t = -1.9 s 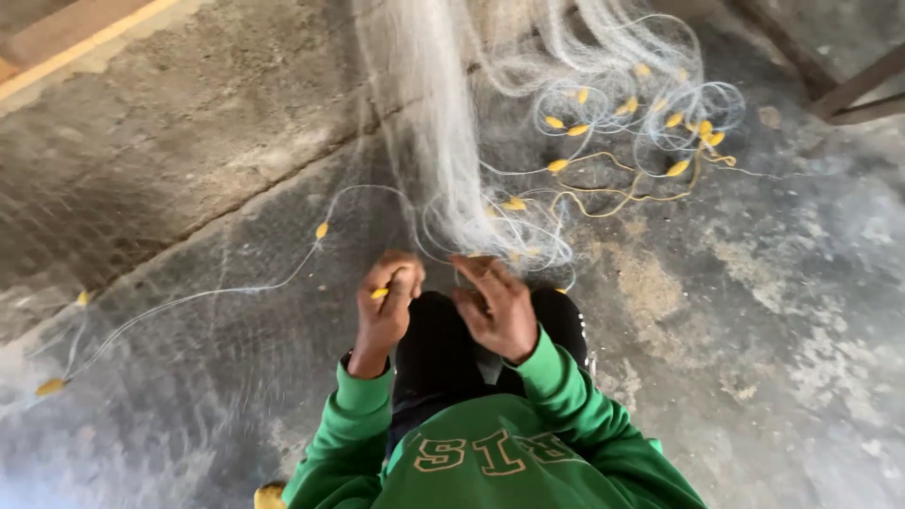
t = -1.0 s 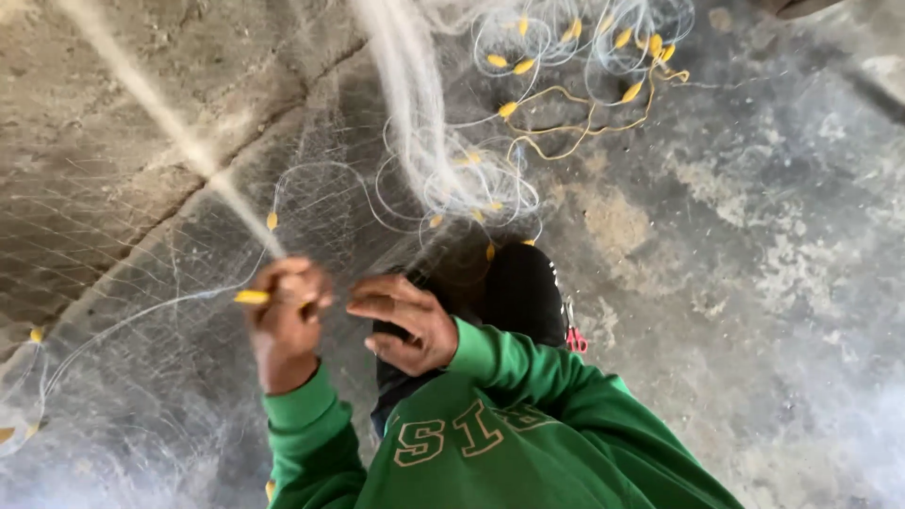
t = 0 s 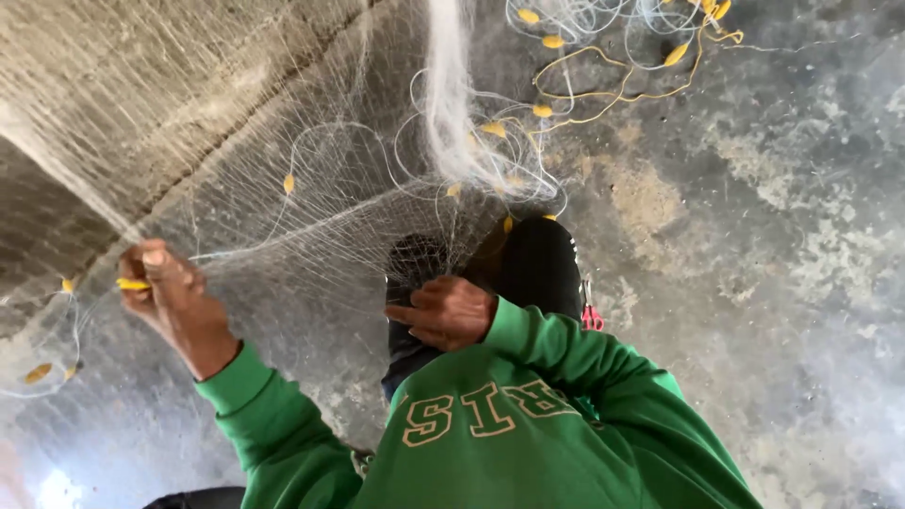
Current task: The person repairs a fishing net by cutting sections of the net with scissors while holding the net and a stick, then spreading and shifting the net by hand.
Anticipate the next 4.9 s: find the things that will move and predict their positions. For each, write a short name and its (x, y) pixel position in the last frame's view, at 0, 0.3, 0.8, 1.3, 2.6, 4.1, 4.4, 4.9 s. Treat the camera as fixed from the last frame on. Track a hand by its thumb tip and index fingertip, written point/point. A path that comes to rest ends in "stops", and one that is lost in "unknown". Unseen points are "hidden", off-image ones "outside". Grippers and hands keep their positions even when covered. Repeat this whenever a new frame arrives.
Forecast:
white fishing net with yellow floats: (441, 134) (444, 149) (450, 148) (452, 140) (447, 129) (456, 128) (454, 108) (448, 130)
yellow netting needle stick: (134, 284) (200, 275) (216, 268) (201, 287) (194, 353) (137, 309) (114, 345) (105, 349)
left hand: (148, 252)/(168, 260) (245, 253)/(197, 233) (252, 228)/(203, 231) (198, 253)/(220, 240) (211, 322)/(228, 308) (156, 282)/(156, 276) (144, 313)/(128, 303) (117, 311)/(128, 320)
right hand: (411, 332)/(387, 309) (405, 338)/(371, 313) (414, 327)/(389, 313) (385, 361)/(346, 358) (345, 349)/(317, 331) (450, 301)/(450, 277) (438, 197)/(437, 163) (424, 236)/(446, 239)

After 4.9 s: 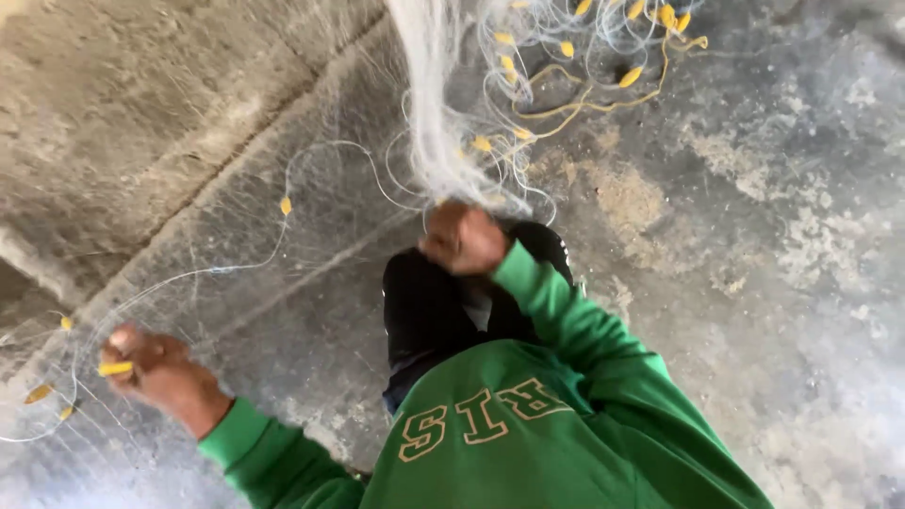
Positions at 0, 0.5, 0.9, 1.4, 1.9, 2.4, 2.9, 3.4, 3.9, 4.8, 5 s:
white fishing net with yellow floats: (436, 141) (449, 146) (451, 150) (448, 145) (429, 144) (458, 152) (462, 140) (449, 145) (434, 140) (441, 173) (447, 171)
yellow netting needle stick: (116, 368) (299, 309) (263, 313) (222, 339) (181, 356) (212, 302) (210, 299) (190, 316) (167, 338) (243, 300) (229, 334)
left hand: (127, 330)/(138, 338) (341, 291)/(314, 272) (272, 279)/(285, 279) (241, 316)/(255, 306) (202, 325)/(217, 319) (225, 278)/(241, 278) (220, 275)/(239, 275) (195, 291)/(217, 285) (165, 315)/(193, 301) (262, 274)/(284, 271) (246, 310)/(261, 300)
right hand: (420, 241)/(441, 243) (389, 357)/(381, 347) (380, 372)/(353, 352) (426, 229)/(412, 222) (435, 190)/(445, 195) (470, 346)/(446, 323) (457, 344)/(429, 313) (461, 328)/(434, 296) (461, 310)/(440, 278) (413, 355)/(385, 315) (401, 346)/(372, 310)

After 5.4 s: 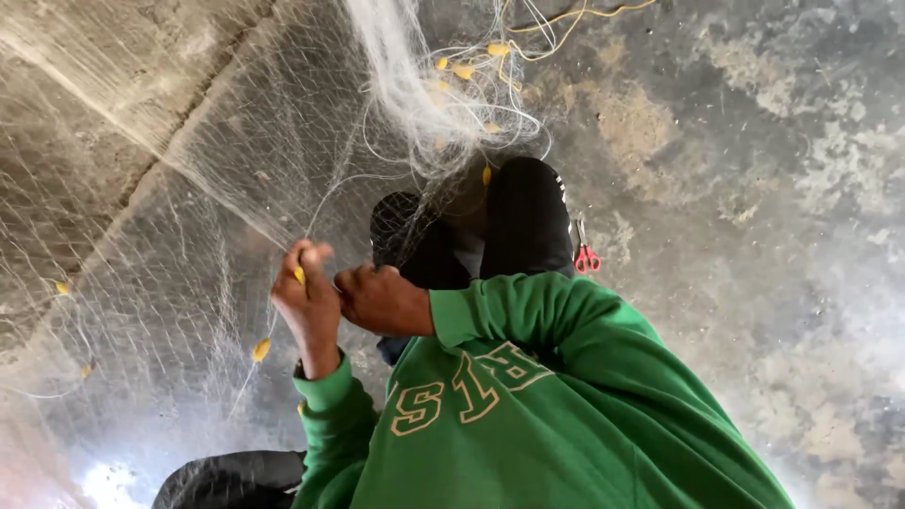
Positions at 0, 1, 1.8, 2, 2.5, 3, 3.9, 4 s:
white fishing net with yellow floats: (417, 113) (390, 102) (404, 110) (395, 117) (387, 123) (381, 118) (410, 103) (412, 90)
yellow netting needle stick: (300, 274) (163, 382) (245, 305) (263, 285) (267, 275) (291, 281) (361, 272) (363, 280)
left hand: (309, 250)/(315, 245) (176, 347)/(197, 347) (246, 281)/(258, 265) (262, 269)/(306, 239) (278, 249)/(298, 243) (314, 246)/(337, 247) (379, 246)/(384, 238) (383, 249)/(380, 240)
right hand: (358, 301)/(341, 292) (418, 170)/(435, 177) (410, 318)/(380, 300) (412, 323)/(378, 304) (430, 324)/(397, 304) (445, 319)/(415, 296) (508, 249)/(488, 227) (528, 200)/(512, 186)

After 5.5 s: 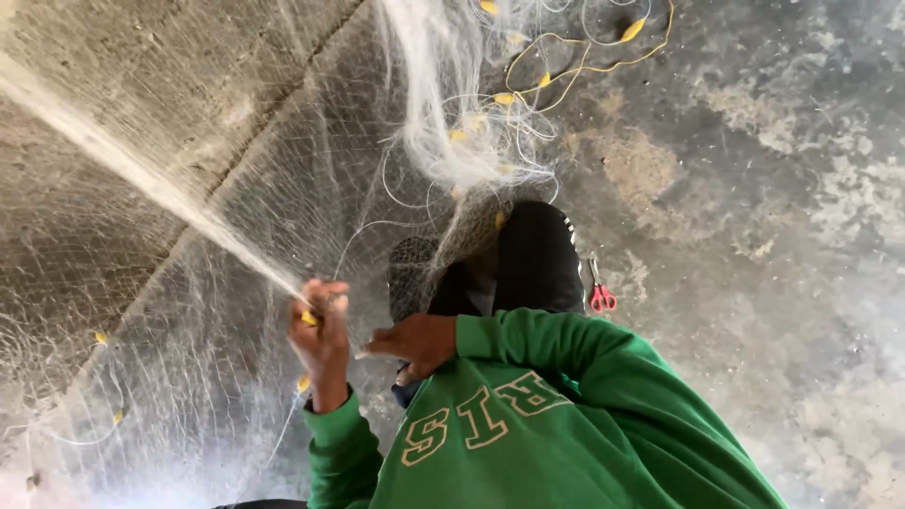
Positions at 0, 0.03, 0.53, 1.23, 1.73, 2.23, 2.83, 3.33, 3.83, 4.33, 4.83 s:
white fishing net with yellow floats: (436, 141) (436, 141) (430, 136) (398, 104) (390, 129) (406, 149) (408, 156) (386, 154) (400, 154) (392, 156) (389, 141)
yellow netting needle stick: (308, 318) (309, 317) (258, 366) (188, 426) (150, 423) (240, 366) (277, 323) (172, 420) (140, 434) (188, 371) (171, 386)
left hand: (343, 297)/(339, 293) (338, 296)/(339, 295) (268, 334)/(285, 342) (187, 390)/(217, 394) (143, 389)/(176, 393) (242, 337)/(264, 341) (294, 298)/(307, 294) (181, 390)/(195, 385) (149, 400)/(158, 396) (205, 337)/(209, 344) (166, 362)/(198, 352)
right hand: (403, 383)/(361, 353) (402, 384)/(359, 353) (389, 331)/(364, 309) (394, 108)/(408, 46) (405, 241)/(425, 240) (407, 356)/(403, 343) (401, 385)/(369, 365) (380, 260)/(365, 259) (374, 255)/(378, 243) (418, 341)/(396, 317) (429, 329)/(408, 309)

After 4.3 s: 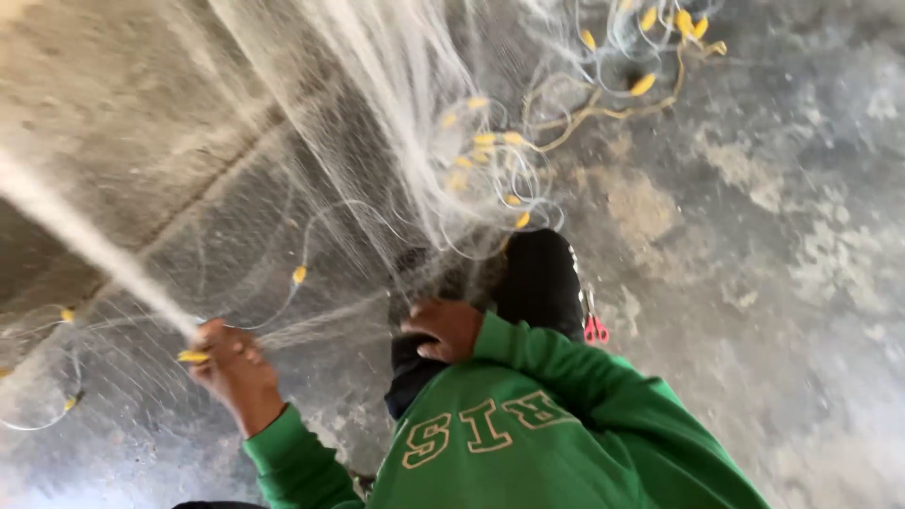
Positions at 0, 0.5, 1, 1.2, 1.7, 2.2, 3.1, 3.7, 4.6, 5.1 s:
white fishing net with yellow floats: (421, 170) (422, 155) (424, 161) (419, 166) (406, 160) (398, 169) (399, 173) (403, 186) (409, 180) (405, 179)
yellow netting needle stick: (194, 356) (176, 370) (278, 316) (334, 282) (250, 311) (238, 346) (174, 359) (290, 323) (253, 326) (272, 317)
left hand: (216, 324)/(219, 331) (175, 344)/(207, 338) (302, 300)/(297, 290) (365, 267)/(347, 261) (264, 291)/(285, 294) (251, 322)/(261, 341) (185, 331)/(195, 339) (336, 315)/(310, 323) (266, 306)/(286, 303) (294, 297)/(302, 301)
right hand: (421, 353)/(402, 326) (431, 342)/(413, 319) (417, 358)/(394, 332) (408, 380)/(377, 355) (403, 349)/(372, 309) (369, 321)/(366, 308) (424, 287)/(429, 280) (385, 388)/(353, 360) (405, 372)/(365, 368) (395, 337)/(371, 315)

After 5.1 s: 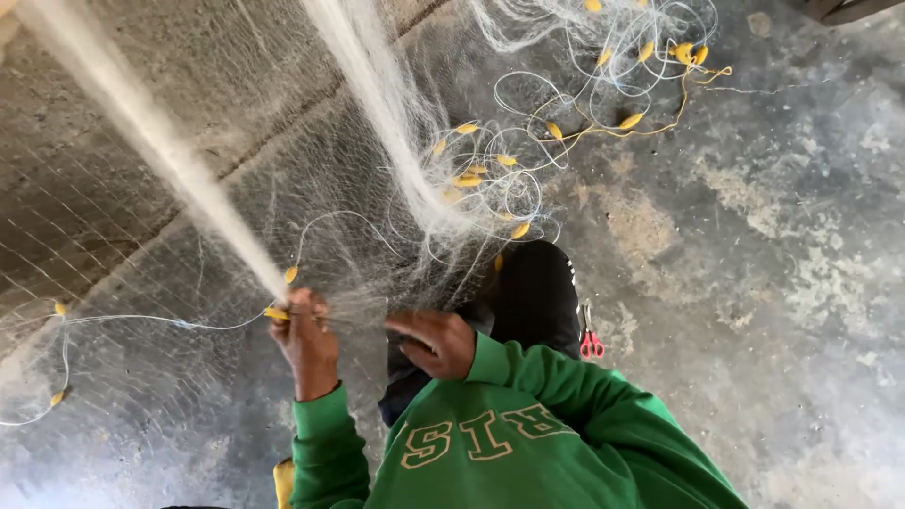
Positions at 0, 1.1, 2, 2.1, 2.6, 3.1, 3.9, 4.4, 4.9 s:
white fishing net with yellow floats: (417, 184) (436, 89) (354, 75) (349, 62) (308, 7) (366, 37) (401, 4) (471, 66) (533, 89)
yellow netting needle stick: (277, 314) (530, 245) (315, 166) (311, 148) (315, 26) outside (388, 66) (412, 82) (460, 116)
left hand: (300, 295)/(308, 299) (541, 242)/(539, 231) (331, 149)/(346, 143) (326, 132)/(341, 128) (331, 10)/outside outside (404, 39)/(391, 8) (429, 60)/(428, 63) (469, 101)/(467, 101)
right hand: (401, 340)/(378, 316) (503, 141)/(518, 101) (721, 85)/(697, 102) (746, 80)/(719, 99) (742, 80)/(726, 113) (842, 52)/(817, 80) (722, 80)/(700, 97) (692, 194)/(692, 188) (750, 320)/(778, 340)

